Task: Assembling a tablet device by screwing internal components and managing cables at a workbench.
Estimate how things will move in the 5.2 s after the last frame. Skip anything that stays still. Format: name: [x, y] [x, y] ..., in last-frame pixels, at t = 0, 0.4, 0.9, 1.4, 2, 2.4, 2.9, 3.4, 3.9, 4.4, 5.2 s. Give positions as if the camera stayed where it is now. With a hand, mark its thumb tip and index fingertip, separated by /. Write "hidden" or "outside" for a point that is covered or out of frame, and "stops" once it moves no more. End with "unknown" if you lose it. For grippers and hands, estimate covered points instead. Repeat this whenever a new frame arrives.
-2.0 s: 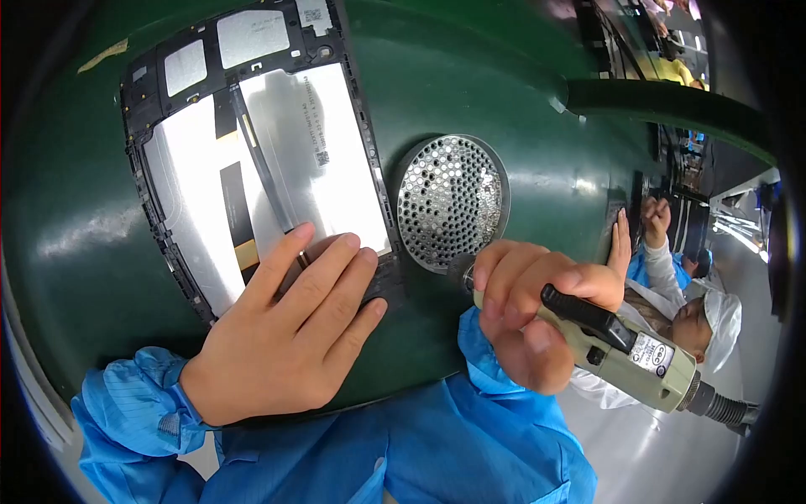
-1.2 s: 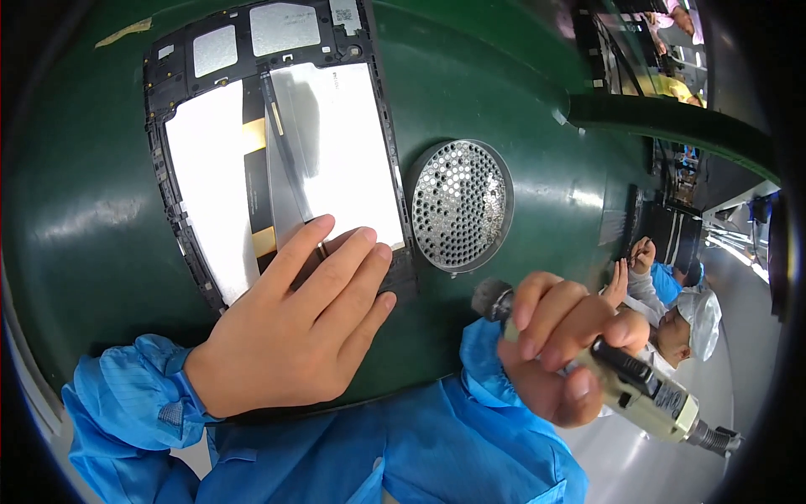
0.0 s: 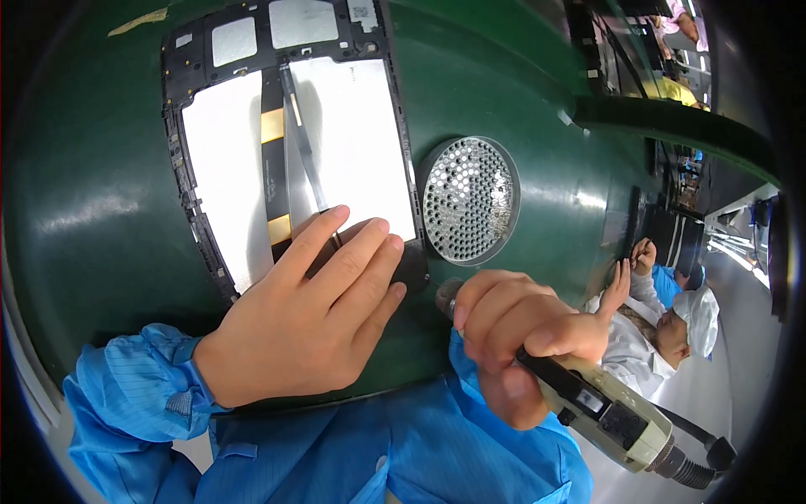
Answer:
pale green electric screwdriver: [589, 401] [617, 363] [609, 343] [605, 342] [601, 418] [551, 460] [531, 477] [630, 358] [633, 329] [634, 326] [634, 322]
open tablet with black frame and silver panel: [292, 151] [299, 149] [292, 147] [293, 150] [289, 158] [265, 167] [257, 168] [273, 167] [292, 172] [305, 178] [318, 187]
left hand: [368, 317]/[385, 290] [359, 316]/[382, 289] [353, 321]/[376, 295] [354, 316]/[378, 293] [348, 326]/[359, 307] [348, 333]/[353, 318] [347, 335]/[346, 320] [348, 316]/[367, 292] [344, 318]/[355, 302] [339, 321]/[347, 308] [349, 312]/[360, 303]
right hand: [494, 382]/[541, 342] [568, 367]/[615, 313] [540, 329]/[576, 272] [533, 328]/[569, 268] [535, 411]/[602, 355] [462, 439]/[513, 397] [429, 432]/[475, 409] [585, 339]/[626, 285] [602, 313]/[629, 260] [593, 308]/[622, 259] [591, 307]/[622, 258]

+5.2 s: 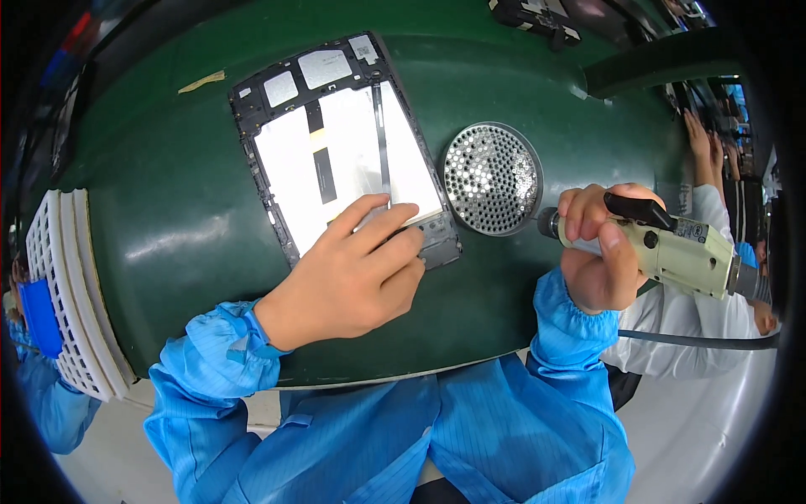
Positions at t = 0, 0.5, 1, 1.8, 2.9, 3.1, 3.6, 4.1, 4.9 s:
pale green electric screwdriver: [657, 246] [661, 241] [653, 231] [635, 233] [635, 214] [644, 218] [654, 211] stops
open tablet with black frame and silver panel: [343, 157] [354, 159] outside outside stops
open tablet with black frame and silver panel: [535, 15] [535, 15] [535, 15] outside outside [443, 69] [366, 189] stops
left hand: [400, 279]/[406, 266] [364, 299]/[384, 280] [263, 62]/[269, 41] [455, 15]/outside [365, 63]/[387, 12] [305, 207]/[309, 153] [373, 338]/[397, 317] [399, 313]/[410, 303] [410, 315]/[410, 302]
right hand: [607, 236]/[627, 182] [611, 221]/[631, 177] [607, 206]/[628, 175] [587, 211]/[611, 188] [592, 196]/[617, 176] [607, 198]/[627, 175] [618, 185]/[624, 159] stops

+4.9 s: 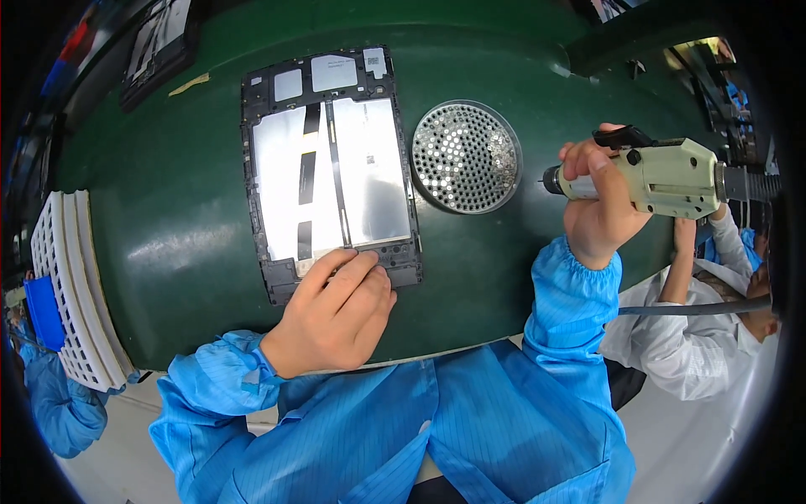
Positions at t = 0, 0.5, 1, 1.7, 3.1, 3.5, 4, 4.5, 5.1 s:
pale green electric screwdriver: [649, 179] [644, 175] [621, 187] [575, 167] [524, 214] [574, 210] [577, 181] [569, 184] [496, 245]
open tablet with black frame and silver panel: [330, 174] [299, 139] [306, 124] [314, 130] [319, 136] [317, 133] stops
left hand: [383, 300]/[381, 286] [380, 258]/[404, 231] [378, 251]/[406, 223] [381, 247]/[404, 221] [389, 248]/[403, 219] [390, 243]/[407, 217] [390, 242]/[409, 218] [391, 241]/[409, 217] [383, 250]/[377, 199]
right hand: [598, 154]/[605, 124] [587, 167]/[597, 114] [555, 191]/[573, 125] [519, 177]/[532, 120] [476, 241]/[481, 167] [520, 227]/[542, 151] [519, 193]/[536, 130] [506, 191]/[525, 131] [440, 273]/[460, 179]

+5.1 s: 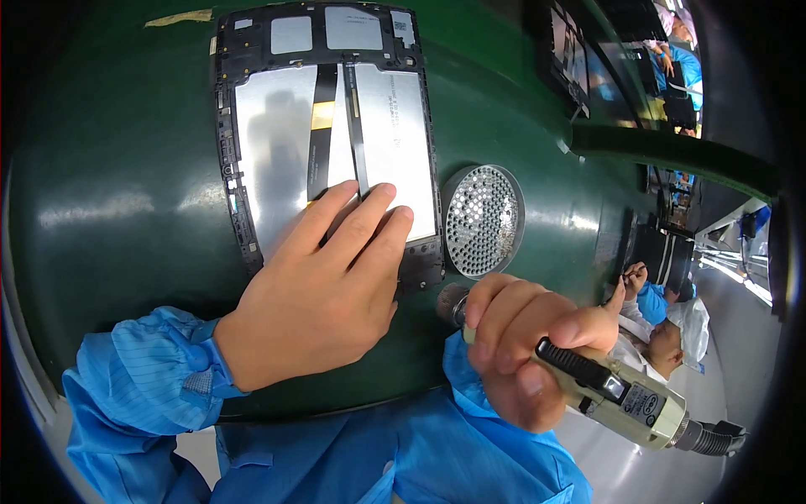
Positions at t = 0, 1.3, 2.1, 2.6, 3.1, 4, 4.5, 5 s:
pale green electric screwdriver: [598, 386] [635, 359] [616, 306] [620, 315] [620, 311] [620, 310] [621, 309] [603, 302]
open tablet with black frame and silver panel: [330, 145] [371, 161] [394, 168] [390, 156] [396, 156] [379, 156] [351, 140] outside
left hand: [373, 302]/[383, 248] [371, 294]/[392, 267] [359, 279]/[368, 275] [355, 287]/[382, 266] [361, 290]/[379, 276] [330, 306]/[356, 287] [320, 290]/[341, 238] [224, 9]/outside
right hand: [521, 384]/[578, 326] [570, 333]/[604, 290] [568, 279]/[600, 259] [574, 291]/[606, 263] [582, 292]/[604, 252] [577, 286]/[608, 264] [581, 280]/[610, 262] [564, 275]/[596, 259]

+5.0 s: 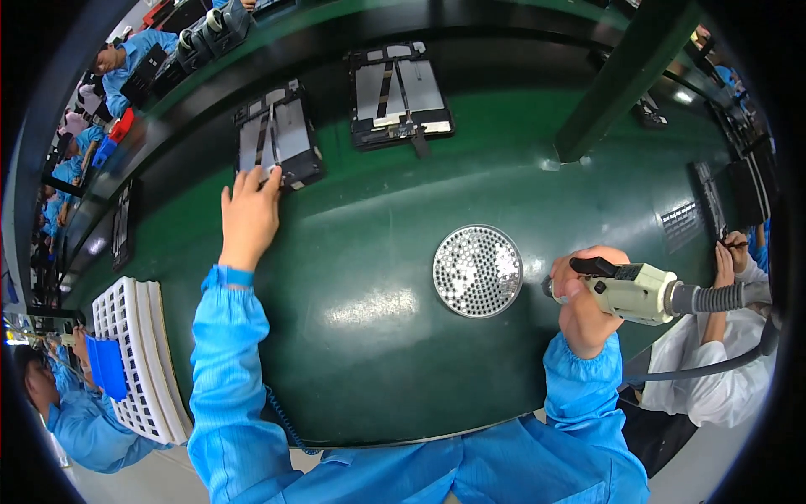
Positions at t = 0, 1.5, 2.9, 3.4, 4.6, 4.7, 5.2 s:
pale green electric screwdriver: [620, 292] [634, 281] [625, 293] [614, 293] [501, 308] [496, 310] [483, 347]
open tablet with black frame and silver panel: [277, 139] [226, 181] [226, 181] [226, 181] hidden hidden hidden
open tablet with black frame and silver panel: [398, 93] [332, 306] [349, 296] [349, 291] [359, 264] stops
left hand: [272, 197]/[272, 171] [331, 350]/[328, 333] [400, 377]/[403, 367] [407, 376]/[403, 364] [408, 348]/[417, 331] stops
right hand: [565, 285]/[587, 254] [583, 270]/[598, 241] [578, 280]/[591, 244] [573, 285]/[586, 242] [480, 318]/[476, 269] [477, 319]/[473, 272] [471, 356]/[478, 299]

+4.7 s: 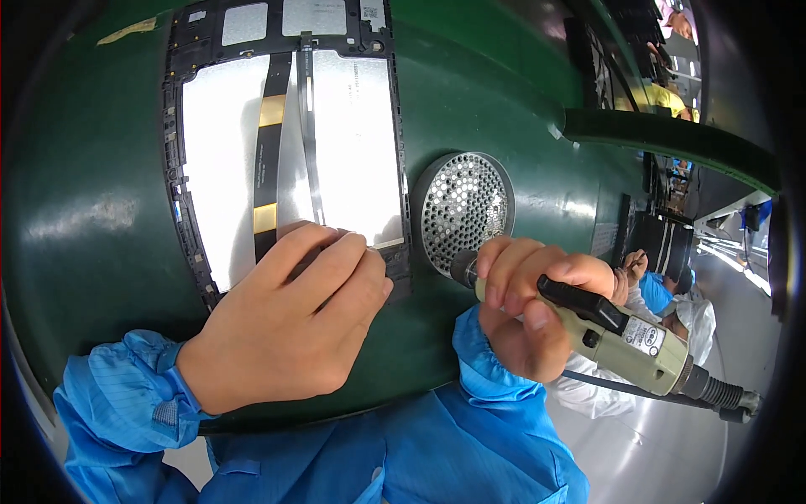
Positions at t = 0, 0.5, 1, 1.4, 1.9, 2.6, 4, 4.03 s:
pale green electric screwdriver: [602, 335] [619, 396] [597, 393] [587, 400] [583, 397] [637, 347] [594, 433] [592, 434]
open tablet with black frame and silver panel: [288, 149] [298, 148] [299, 144] [300, 142] [297, 144] [294, 145] [305, 144] [304, 144]
left hand: [353, 308]/[376, 286] [361, 315]/[379, 289] [367, 313]/[385, 288] [369, 310]/[387, 289] [371, 311]/[383, 291] [351, 312]/[373, 291] [346, 314]/[354, 302] [346, 314]/[355, 302]
right hand: [540, 323]/[572, 266] [567, 389]/[619, 331] [535, 393]/[579, 336] [507, 384]/[562, 338] [499, 387]/[546, 340] [597, 357]/[630, 288] [521, 429]/[588, 382] [521, 432]/[581, 383]

